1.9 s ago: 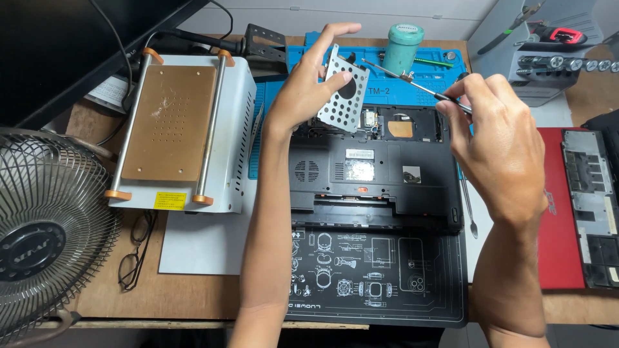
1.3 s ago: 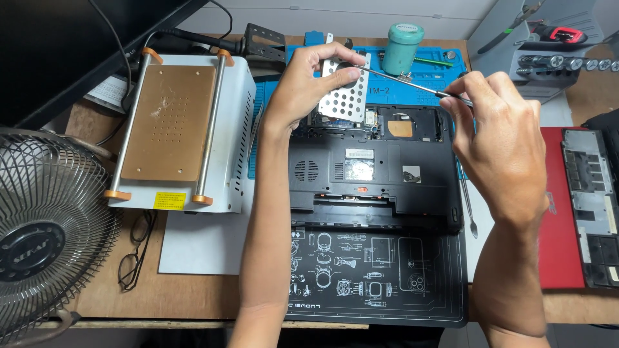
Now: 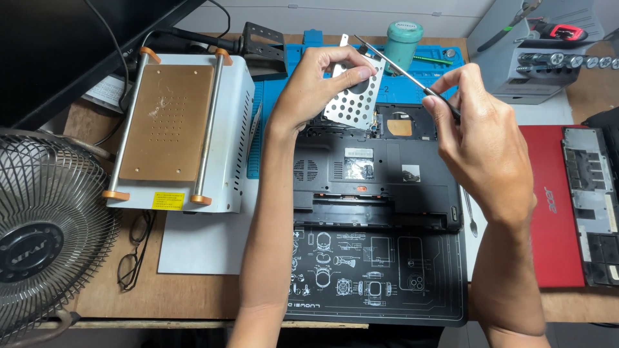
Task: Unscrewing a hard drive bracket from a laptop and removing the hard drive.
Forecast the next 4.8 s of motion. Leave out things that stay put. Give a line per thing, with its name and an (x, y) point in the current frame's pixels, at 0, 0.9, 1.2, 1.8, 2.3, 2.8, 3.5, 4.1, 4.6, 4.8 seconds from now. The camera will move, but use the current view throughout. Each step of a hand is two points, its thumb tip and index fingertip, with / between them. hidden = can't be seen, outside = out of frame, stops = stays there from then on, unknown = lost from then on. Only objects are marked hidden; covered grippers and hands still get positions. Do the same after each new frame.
perforated metal hard drive bracket: (355, 93) (363, 97) (365, 98) (365, 99) (365, 100) (363, 98) (368, 81) (389, 74) (366, 70) (381, 52)
long screwdriver with dark handle: (418, 84) (417, 83) (416, 83) (410, 87) (410, 87) (414, 84) (419, 71) (426, 64) (451, 76) (411, 85)
left hand: (374, 70)/(376, 76) (383, 74)/(389, 80) (387, 73)/(391, 83) (385, 74)/(389, 83) (385, 75)/(389, 82) (383, 74)/(385, 85) (366, 60)/(348, 0) (384, 57)/(386, 43) (386, 39)/(381, 57) (400, 58)/(358, 20)
right hand: (430, 99)/(441, 99) (428, 98)/(441, 96) (427, 99)/(441, 95) (420, 103)/(435, 99) (421, 104)/(435, 99) (425, 101)/(438, 97) (429, 92)/(432, 94) (425, 92)/(428, 95) (422, 63)/(407, 90) (390, 83)/(390, 88)

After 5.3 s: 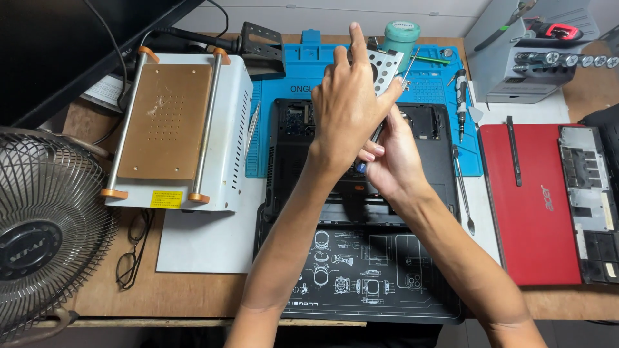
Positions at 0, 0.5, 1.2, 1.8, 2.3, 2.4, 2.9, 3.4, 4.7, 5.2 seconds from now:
perforated metal hard drive bracket: (382, 72) (384, 81) (395, 80) (372, 45) (350, 65) (354, 67) (355, 72) (360, 101) (347, 104) (204, 141)
hard drive with green circuit board: hidden hidden hidden (391, 88) (406, 73) (399, 71) (398, 62) (402, 65) (367, 68) (218, 107)
long screwdriver with dark handle: (404, 77) (405, 79) (414, 78) (428, 84) (439, 76) (436, 78) (446, 75) (450, 65) (428, 65) (267, 89)
left hand: (400, 78)/(353, 23) (407, 88)/(360, 40) (412, 88)/(377, 47) (384, 44)/(366, 27) (348, 48)/(346, 50) (357, 53)/(344, 42) (365, 38)/(353, 38) (375, 45)/(365, 61) (363, 56)/(364, 47) (209, 104)/(198, 97)
right hand: (385, 93)/(365, 98) (385, 99)/(370, 110) (400, 95)/(369, 89) (422, 84)/(382, 71) (421, 75)/(421, 89) (410, 76)/(419, 81) (415, 69)/(417, 61) (421, 58)/(422, 57) (399, 69)/(404, 60) (244, 116)/(249, 93)

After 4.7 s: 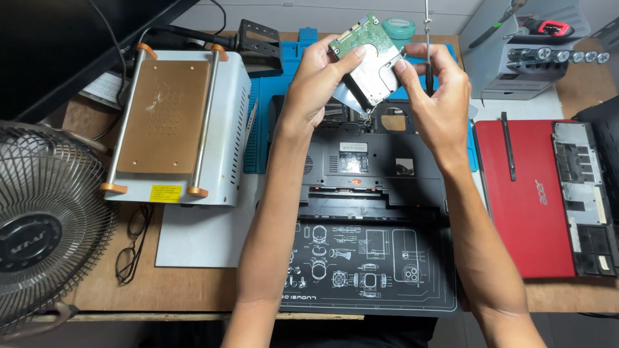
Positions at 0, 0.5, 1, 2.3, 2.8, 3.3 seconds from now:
perforated metal hard drive bracket: (348, 98) (209, 133) (171, 130) (184, 132) (161, 139) (161, 139)
hard drive with green circuit board: (368, 62) (222, 101) (169, 93) (174, 100) (145, 101) (167, 106)
long screwdriver with dark handle: (428, 58) (270, 82) (198, 60) (193, 69) (297, 91) (378, 73)
left hand: (364, 50)/(365, 42) (213, 96)/(202, 90) (148, 92)/(145, 85) (155, 100)/(135, 88) (213, 83)/(201, 58) (321, 87)/(333, 75)
right hand: (400, 62)/(405, 54) (248, 108)/(252, 86) (187, 90)/(194, 82) (186, 95)/(197, 88) (311, 106)/(299, 95) (386, 72)/(400, 44)

